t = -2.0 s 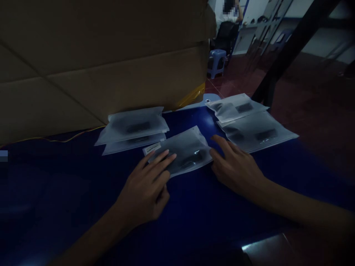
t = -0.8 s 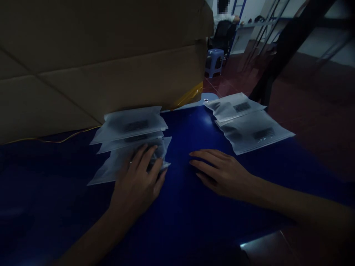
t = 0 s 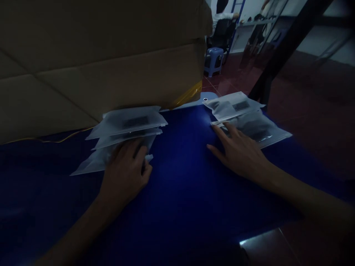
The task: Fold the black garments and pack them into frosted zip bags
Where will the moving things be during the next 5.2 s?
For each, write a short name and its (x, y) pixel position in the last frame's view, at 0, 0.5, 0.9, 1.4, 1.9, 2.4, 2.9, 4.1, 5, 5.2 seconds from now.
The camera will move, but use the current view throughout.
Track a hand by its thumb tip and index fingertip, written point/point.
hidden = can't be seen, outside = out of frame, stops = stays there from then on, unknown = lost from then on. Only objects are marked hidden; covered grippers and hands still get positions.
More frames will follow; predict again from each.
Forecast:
frosted zip bag: (252, 129) (213, 149) (209, 149) (202, 146) (190, 140) (185, 147) (185, 151) (185, 152) (187, 141) (188, 141)
left hand: (146, 159)/(148, 151) (180, 201)/(194, 180) (182, 197)/(188, 171) (180, 188)/(192, 171) (170, 169)/(168, 148) (173, 175)/(181, 169) (181, 189)/(189, 188) (170, 172)/(179, 172) (157, 161)/(158, 163) (164, 164)/(164, 160)
right hand: (208, 146)/(212, 125) (197, 188)/(184, 154) (196, 189)/(179, 167) (202, 164)/(189, 155) (208, 158)/(202, 156) (201, 174)/(201, 176) (195, 191)/(194, 193) (201, 177)/(204, 182) (220, 148)/(219, 152) (210, 154)/(206, 150)

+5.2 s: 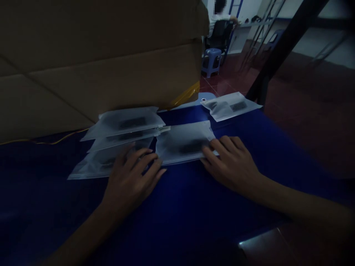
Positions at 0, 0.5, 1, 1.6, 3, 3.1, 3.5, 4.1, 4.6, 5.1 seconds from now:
frosted zip bag: (185, 143) (188, 141) (194, 148) (195, 151) (186, 130) (184, 128) stops
black garment: hidden hidden (192, 153) (192, 169) (190, 184) (188, 174) (190, 178) (201, 170) (196, 167) (201, 171)
left hand: (161, 166)/(161, 162) (169, 173)/(179, 161) (174, 187)/(185, 169) (168, 180)/(183, 160) (179, 204)/(174, 155) (177, 202)/(174, 153) (180, 197)/(172, 149) (169, 188)/(192, 188) (176, 192)/(182, 190) (184, 231)/(195, 186)
right hand: (207, 155)/(204, 151) (194, 180)/(185, 170) (191, 177)/(184, 161) (194, 187)/(190, 190) (202, 190)/(188, 181) (198, 177)/(188, 167) (200, 182)/(189, 178) (208, 140)/(204, 131) (197, 190)/(187, 181) (210, 142)/(209, 145)

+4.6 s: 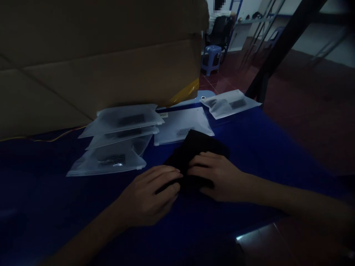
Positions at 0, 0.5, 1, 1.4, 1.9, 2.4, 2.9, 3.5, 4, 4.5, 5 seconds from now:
black garment: (194, 164) (200, 168) (193, 157) (191, 160) (191, 162) (194, 190) (195, 185) (194, 186) (195, 185) (190, 184) (190, 182)
left hand: (174, 189)/(180, 187) (182, 227)/(193, 182) (158, 166)/(154, 162) (150, 160)/(151, 148) (150, 154)/(151, 150) (155, 235)/(158, 234) (175, 197)/(188, 173) (173, 212)/(187, 172) (179, 209)/(189, 170) (174, 206)/(181, 164) (175, 195)/(181, 162)
right hand: (196, 187)/(185, 178) (209, 139)/(207, 143) (245, 131)/(238, 121) (201, 151)/(196, 129) (206, 142)/(208, 139) (250, 212)/(247, 212) (218, 139)/(215, 129) (221, 157)/(217, 144) (213, 171)/(199, 148) (210, 172)/(197, 146) (219, 164)/(205, 143)

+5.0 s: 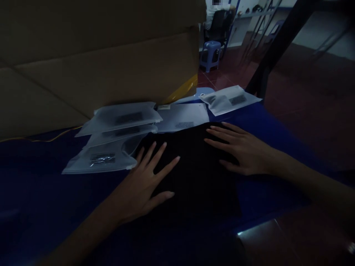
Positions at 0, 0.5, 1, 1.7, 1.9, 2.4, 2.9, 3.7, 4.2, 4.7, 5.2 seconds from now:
black garment: (190, 179) (190, 178) (189, 179) (190, 178) (190, 178) (189, 177) (191, 170) (191, 172) (192, 167) (197, 160) (195, 161)
left hand: (174, 193)/(180, 159) (178, 206)/(185, 164) (175, 207)/(186, 168) (175, 211)/(186, 167) (176, 210)/(184, 163) (177, 260)/(171, 215) (169, 208)/(166, 216) (149, 166)/(159, 172) (152, 160)/(157, 142) (175, 191)/(186, 164) (176, 196)/(186, 165)

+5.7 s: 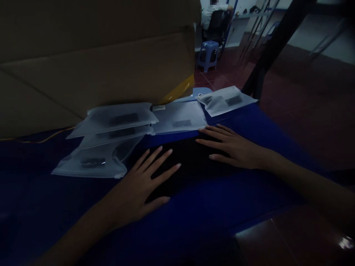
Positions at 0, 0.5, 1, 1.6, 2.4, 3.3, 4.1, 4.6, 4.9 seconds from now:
black garment: (191, 161) (193, 159) (194, 156) (200, 163) (184, 165) (192, 157) (186, 167) (192, 157) (190, 161)
left hand: (170, 199)/(181, 167) (169, 198)/(180, 167) (165, 186)/(178, 168) (183, 219)/(188, 170) (173, 193)/(179, 162) (172, 202)/(184, 175) (170, 192)/(181, 178) (165, 179)/(169, 151) (164, 169)/(161, 140)
right hand: (211, 159)/(197, 141) (211, 143)/(214, 123) (220, 138)/(221, 132) (227, 149)/(207, 119) (211, 178)/(189, 165) (211, 149)/(204, 129) (214, 193)/(203, 186) (204, 175)/(191, 156) (207, 173)/(195, 171)

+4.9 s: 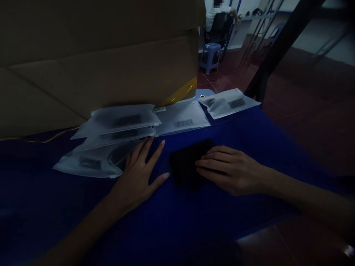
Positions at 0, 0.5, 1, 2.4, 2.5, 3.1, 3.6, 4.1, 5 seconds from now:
frosted zip bag: (181, 117) (180, 122) (183, 140) (188, 144) (189, 145) (180, 145) (188, 149) (186, 149) (185, 157)
black garment: (192, 163) (194, 172) (194, 189) (196, 193) (197, 194) (189, 182) (193, 178) (192, 171) (187, 158)
left hand: (167, 171)/(164, 142) (165, 172)/(163, 142) (160, 168)/(166, 161) (161, 177)/(174, 169) (162, 178)/(175, 170) (163, 178)/(175, 169) (168, 184)/(180, 168) (170, 183)/(178, 166) (173, 189)/(184, 168)
right hand: (210, 177)/(198, 174) (210, 180)/(197, 172) (208, 188)/(199, 188) (207, 194)/(192, 190) (206, 199)/(194, 196) (211, 168)/(184, 167) (213, 162)/(197, 160) (207, 169)/(198, 169) (208, 166)/(186, 162)

